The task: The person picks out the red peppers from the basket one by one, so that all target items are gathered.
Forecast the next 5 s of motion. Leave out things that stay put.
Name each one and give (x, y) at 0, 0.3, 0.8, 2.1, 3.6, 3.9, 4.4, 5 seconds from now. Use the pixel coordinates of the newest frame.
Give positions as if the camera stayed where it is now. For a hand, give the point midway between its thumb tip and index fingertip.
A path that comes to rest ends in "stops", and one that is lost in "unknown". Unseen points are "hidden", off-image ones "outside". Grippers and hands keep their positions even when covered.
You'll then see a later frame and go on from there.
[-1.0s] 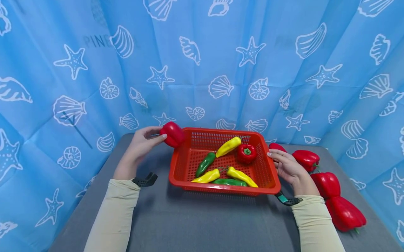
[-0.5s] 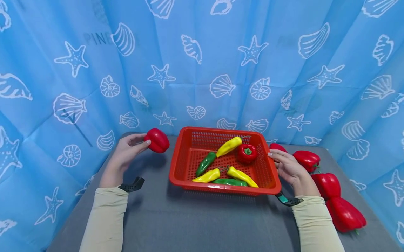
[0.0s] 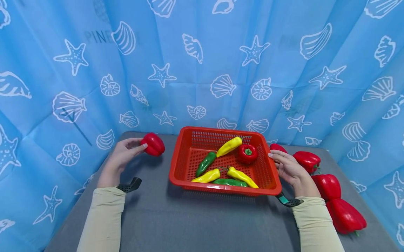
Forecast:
red bell pepper: (153, 144) (155, 149) (155, 153) (158, 150) stops
left hand: (148, 142) (151, 147) (152, 149) (151, 147) (186, 126) (203, 126) (223, 126) (242, 131)

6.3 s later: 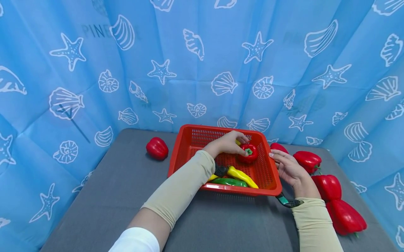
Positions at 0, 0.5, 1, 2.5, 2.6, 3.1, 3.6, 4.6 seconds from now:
red bell pepper: (248, 153) (247, 152) (246, 152) (250, 144) (250, 142) (244, 139) (216, 139) (158, 133)
left hand: (252, 148) (250, 150) (249, 151) (253, 142) (254, 140) (247, 138) (218, 137) (158, 130)

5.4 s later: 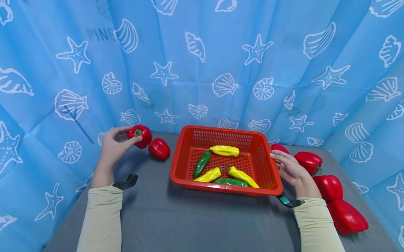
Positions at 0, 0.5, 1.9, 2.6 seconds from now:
red bell pepper: (140, 136) (137, 140) (138, 146) (140, 147)
left hand: (139, 131) (136, 136) (138, 143) (140, 143)

